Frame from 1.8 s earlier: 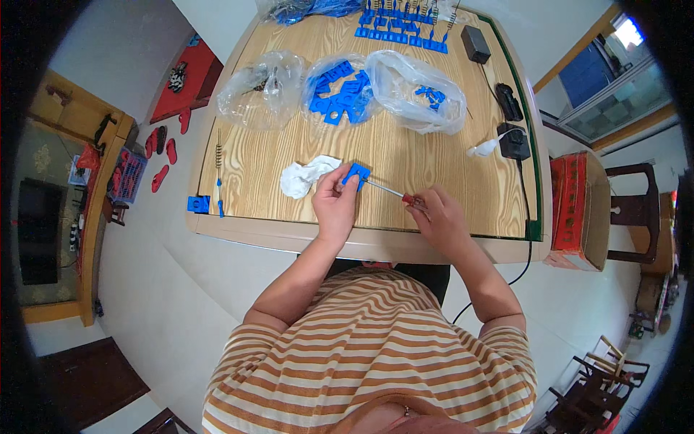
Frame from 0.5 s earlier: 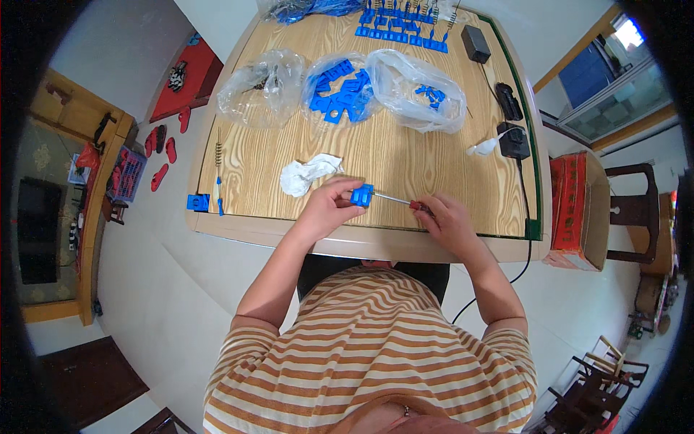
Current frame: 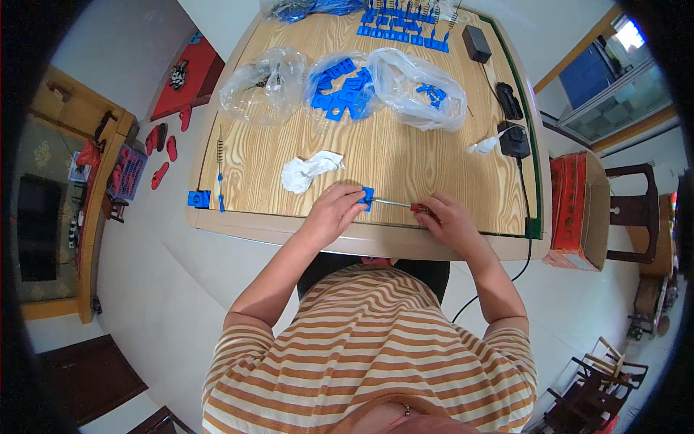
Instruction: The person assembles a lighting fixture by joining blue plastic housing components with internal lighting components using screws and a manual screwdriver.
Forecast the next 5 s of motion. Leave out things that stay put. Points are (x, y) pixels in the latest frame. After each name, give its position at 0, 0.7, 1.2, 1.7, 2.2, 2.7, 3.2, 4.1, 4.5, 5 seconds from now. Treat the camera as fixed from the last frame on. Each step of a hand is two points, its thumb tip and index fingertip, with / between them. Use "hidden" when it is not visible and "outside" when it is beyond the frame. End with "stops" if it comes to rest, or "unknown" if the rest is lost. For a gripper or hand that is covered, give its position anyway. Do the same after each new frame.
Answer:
red-handled screwdriver: (413, 206) (411, 205) (411, 205) (408, 210) (410, 199) (435, 156) (435, 151) stops
blue plastic base with stem: (367, 199) (362, 192) (357, 187) (356, 194) (360, 187) (366, 170) (382, 171) (388, 177) stops
left hand: (366, 209)/(365, 195) (359, 194)/(359, 185) (353, 191)/(354, 176) (351, 195)/(352, 184) (354, 186)/(358, 176) (363, 177)/(364, 161) (378, 178)/(381, 161) (382, 184)/(383, 164) stops
right hand: (420, 217)/(421, 205) (419, 215)/(420, 202) (419, 218)/(422, 203) (414, 219)/(414, 210) (416, 207)/(416, 202) (438, 162)/(445, 160) (438, 155)/(444, 154) (392, 178)/(393, 165) (393, 177)/(394, 169) (392, 179)/(393, 170)

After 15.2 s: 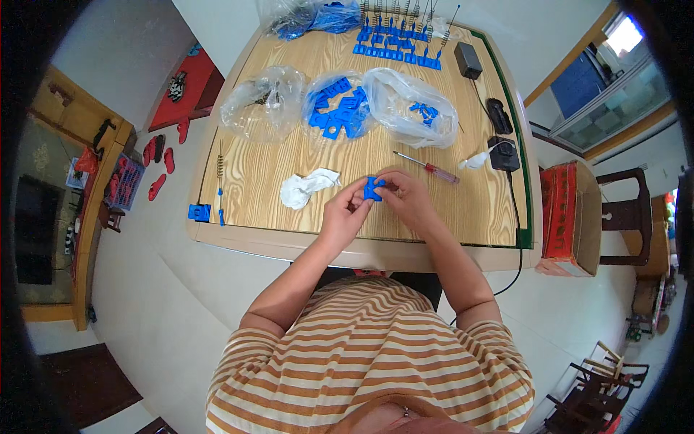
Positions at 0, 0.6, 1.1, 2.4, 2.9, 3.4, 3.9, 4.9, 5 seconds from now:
blue plastic base with stem: (373, 190) (374, 176) (376, 175) (374, 178) (376, 179) (379, 184) stops
blue plastic plate with round hole: (331, 130) (331, 130) (331, 130) (331, 130) (331, 130) (331, 130) (333, 125) (368, 196) (368, 203)
left hand: (370, 202)/(365, 179) (360, 201)/(360, 183) (370, 187)/(368, 167) (373, 189)/(374, 170) (368, 183)/(369, 176) (365, 191)/(363, 183) (341, 133)/(326, 131) (354, 192)/(372, 196) (356, 197)/(374, 200)
right hand: (381, 192)/(379, 183) (395, 178)/(396, 167) (385, 180)/(388, 169) (380, 177)/(382, 173) (385, 171)/(381, 178) (380, 187)/(380, 176) (397, 175)/(396, 168) (380, 192)/(376, 186) (381, 196)/(377, 193)

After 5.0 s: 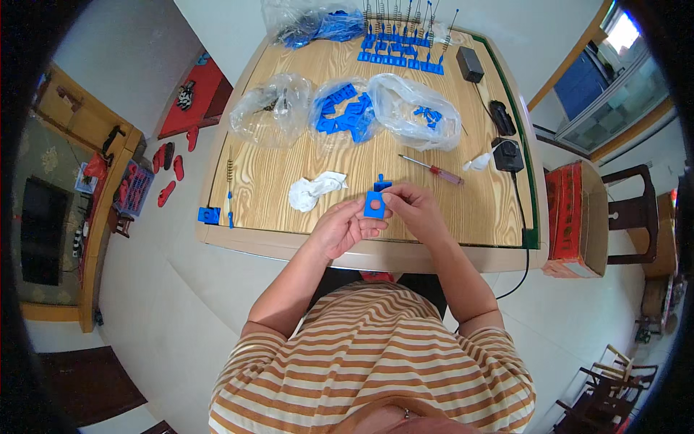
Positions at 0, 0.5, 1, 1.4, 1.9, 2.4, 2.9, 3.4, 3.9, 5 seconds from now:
blue plastic plate with round hole: (374, 204) (381, 219) (371, 219) (373, 214) (376, 210) (381, 209) (380, 208) (380, 202) (380, 194) (374, 201)
small white glue bottle: (480, 161) (480, 161) (480, 161) (480, 161) (480, 161) (482, 162) (486, 165) (449, 186) (410, 197) (463, 181)
left hand: (362, 198)/(380, 201) (365, 216)/(383, 211) (358, 216)/(373, 208) (359, 212)/(374, 204) (362, 207)/(379, 201) (366, 206)/(383, 200) (366, 205)/(383, 200) (365, 200)/(382, 195) (366, 191)/(383, 183) (359, 198)/(376, 198)
right hand: (387, 197)/(383, 195) (391, 211)/(386, 211) (386, 191)/(389, 179) (382, 179)/(385, 169) (404, 188)/(407, 181) (481, 171)/(489, 161) (482, 173)/(489, 167) (449, 197)/(453, 175) (405, 211)/(406, 191) (471, 189)/(473, 173)

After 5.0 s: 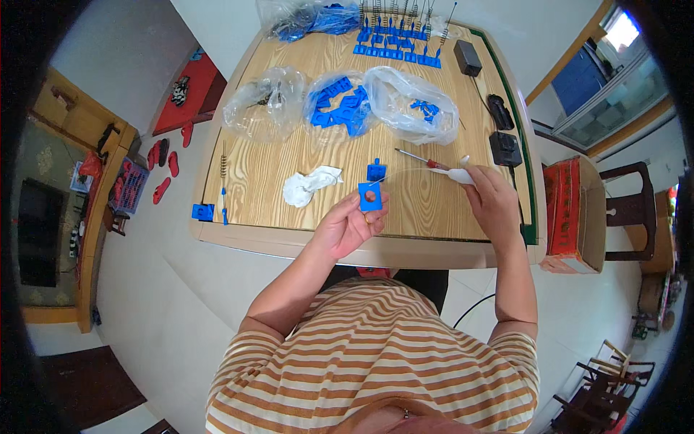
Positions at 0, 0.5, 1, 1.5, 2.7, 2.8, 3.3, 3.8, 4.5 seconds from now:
small white glue bottle: (461, 176) (462, 172) (461, 167) (459, 163) (455, 157) stops
right hand: (469, 184)/(471, 168) (476, 183)/(474, 164) (478, 179)/(475, 161) (481, 177)/(475, 152) (481, 170)/(473, 144) stops

